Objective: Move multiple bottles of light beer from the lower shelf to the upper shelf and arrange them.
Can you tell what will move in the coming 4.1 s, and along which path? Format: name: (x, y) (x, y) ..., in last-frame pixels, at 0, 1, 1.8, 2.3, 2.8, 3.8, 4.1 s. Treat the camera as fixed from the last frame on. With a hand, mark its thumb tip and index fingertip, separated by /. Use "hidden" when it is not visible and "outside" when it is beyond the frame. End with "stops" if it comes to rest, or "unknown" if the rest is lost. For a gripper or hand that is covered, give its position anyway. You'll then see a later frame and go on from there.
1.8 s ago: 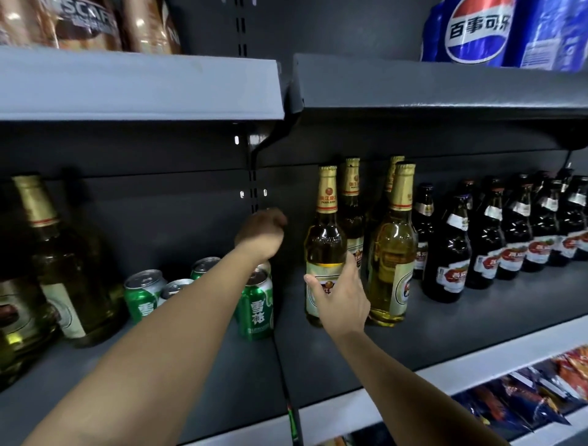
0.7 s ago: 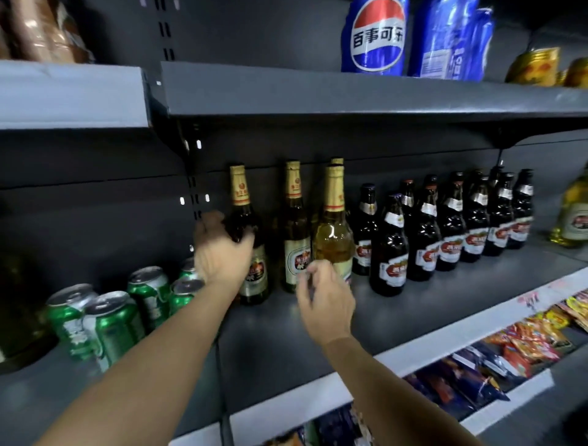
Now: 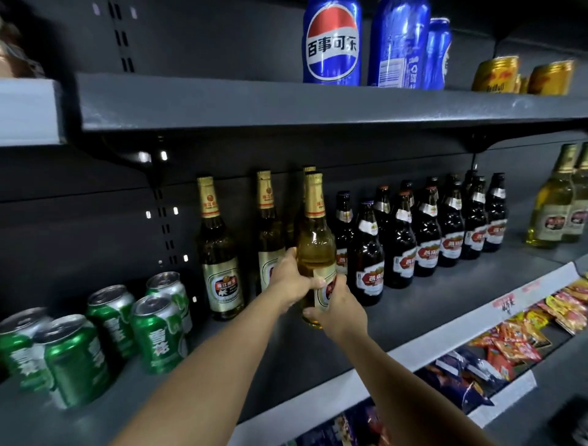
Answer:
light beer bottle with gold foil neck: hidden hidden outside outside outside outside (190, 331)
left hand: (325, 281)/(309, 255) (331, 270)/(309, 248) outside outside outside outside/(24, 396) (240, 400)/(186, 356)
right hand: (304, 310)/(328, 281) (322, 305)/(342, 278) (34, 392)/(51, 354) outside outside outside/(56, 321) (153, 348)/(224, 285)

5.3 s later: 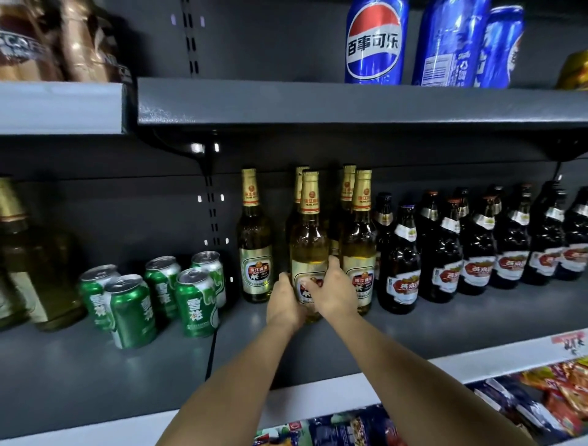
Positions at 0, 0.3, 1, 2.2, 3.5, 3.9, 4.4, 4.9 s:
light beer bottle with gold foil neck: (37, 262) (37, 262) (37, 262) (36, 258) (10, 304) (170, 276) (257, 261) (259, 253)
left hand: (314, 302)/(296, 286) (317, 300)/(298, 282) (158, 335)/(140, 312) (51, 313)/(31, 283) (55, 390)/(45, 343) (187, 347)/(166, 317) (269, 312)/(246, 294) (273, 301)/(248, 286)
right hand: (303, 277)/(328, 257) (308, 277)/(329, 264) (172, 308)/(190, 287) outside/(58, 231) outside/(28, 250) (142, 284)/(191, 245) (241, 272)/(265, 243) (247, 261)/(273, 235)

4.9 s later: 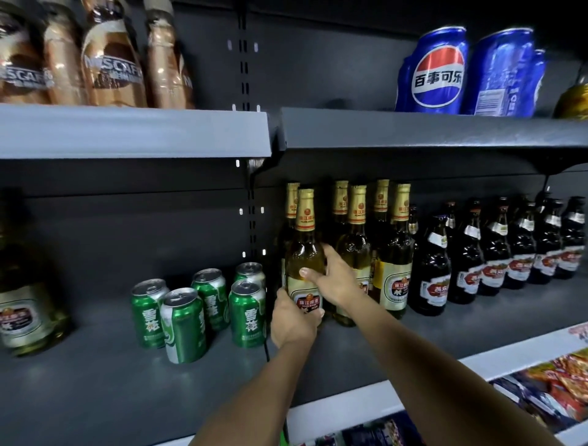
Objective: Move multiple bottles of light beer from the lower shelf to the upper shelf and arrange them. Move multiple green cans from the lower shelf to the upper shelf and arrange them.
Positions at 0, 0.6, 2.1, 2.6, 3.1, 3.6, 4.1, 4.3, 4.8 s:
green beer can: (184, 325) (184, 325) (57, 381) outside outside hidden hidden hidden hidden
green beer can: (151, 313) (151, 313) (130, 319) (141, 316) (13, 358) outside hidden hidden hidden
left hand: (322, 308)/(293, 296) (309, 312)/(284, 299) (90, 362)/(47, 344) outside outside unknown
right hand: (297, 270)/(315, 245) (313, 279)/(325, 258) (107, 301)/(130, 280) (123, 305)/(164, 276) outside/(34, 310) outside unknown

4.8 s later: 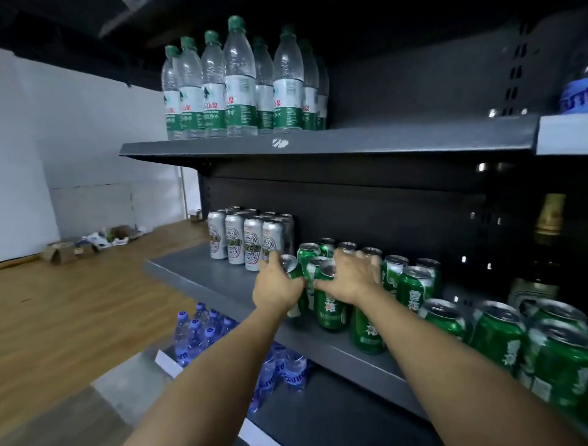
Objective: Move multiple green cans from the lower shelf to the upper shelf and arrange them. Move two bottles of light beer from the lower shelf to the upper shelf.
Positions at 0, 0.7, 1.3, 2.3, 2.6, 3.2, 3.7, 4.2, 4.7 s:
green beer can: (292, 285) (286, 291) (294, 314) hidden hidden hidden hidden hidden hidden
green beer can: (331, 296) (309, 293) (335, 321) hidden hidden hidden hidden hidden hidden
left hand: (304, 277)/(285, 256) (311, 275)/(293, 253) outside unknown
right hand: (311, 278)/(334, 253) (325, 278)/(345, 256) outside unknown

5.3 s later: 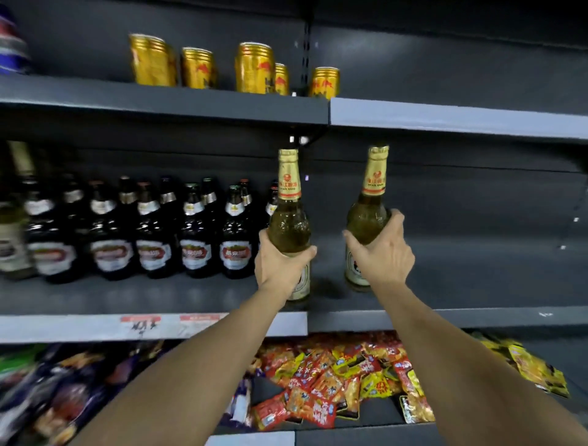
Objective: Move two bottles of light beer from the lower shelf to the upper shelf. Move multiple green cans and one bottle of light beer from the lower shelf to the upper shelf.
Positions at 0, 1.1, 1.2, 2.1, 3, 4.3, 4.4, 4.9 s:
light beer bottle with gold foil neck: (289, 230) outside outside outside outside outside outside outside
light beer bottle with gold foil neck: (367, 223) outside outside outside outside outside outside outside
left hand: (314, 247)/(281, 232) outside outside outside outside outside outside outside
right hand: (344, 230)/(385, 213) outside outside outside outside outside outside outside

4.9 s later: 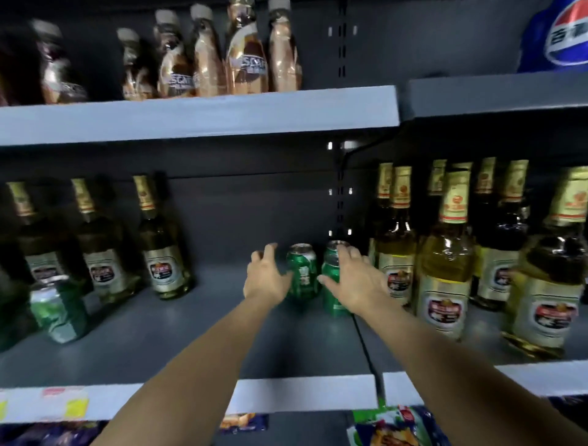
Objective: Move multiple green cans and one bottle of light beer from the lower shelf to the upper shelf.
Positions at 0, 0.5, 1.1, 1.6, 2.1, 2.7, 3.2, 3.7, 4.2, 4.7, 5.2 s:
green beer can: (302, 271) (295, 270) (210, 265) stops
green beer can: (336, 283) (332, 286) (234, 277) (243, 279) (232, 279) (235, 263) stops
green beer can: (337, 253) (337, 253) (337, 253) (335, 270) (256, 289) (239, 297) stops
light beer bottle with gold foil neck: (447, 267) (447, 267) (447, 267) (447, 267) (447, 267) (447, 267) (438, 261) (322, 231) (321, 233) (321, 233) (330, 239)
left hand: (290, 268)/(274, 243) (305, 268)/(287, 256) (219, 267)/(195, 257) (262, 270)/(252, 243) (233, 234)/(231, 230) (312, 235)/(310, 237) (422, 312)/(385, 263) (329, 265)/(313, 251) (324, 262)/(311, 249) (323, 260)/(305, 250) (406, 275)/(386, 269)
right hand: (318, 270)/(338, 240) (316, 270)/(340, 243) (216, 270)/(233, 238) (321, 253)/(348, 235) (236, 278)/(250, 258) (399, 270)/(410, 247) (410, 271)/(465, 245) (302, 247)/(340, 215) (304, 245)/(340, 221) (311, 245)/(340, 211) (496, 256)/(524, 234)

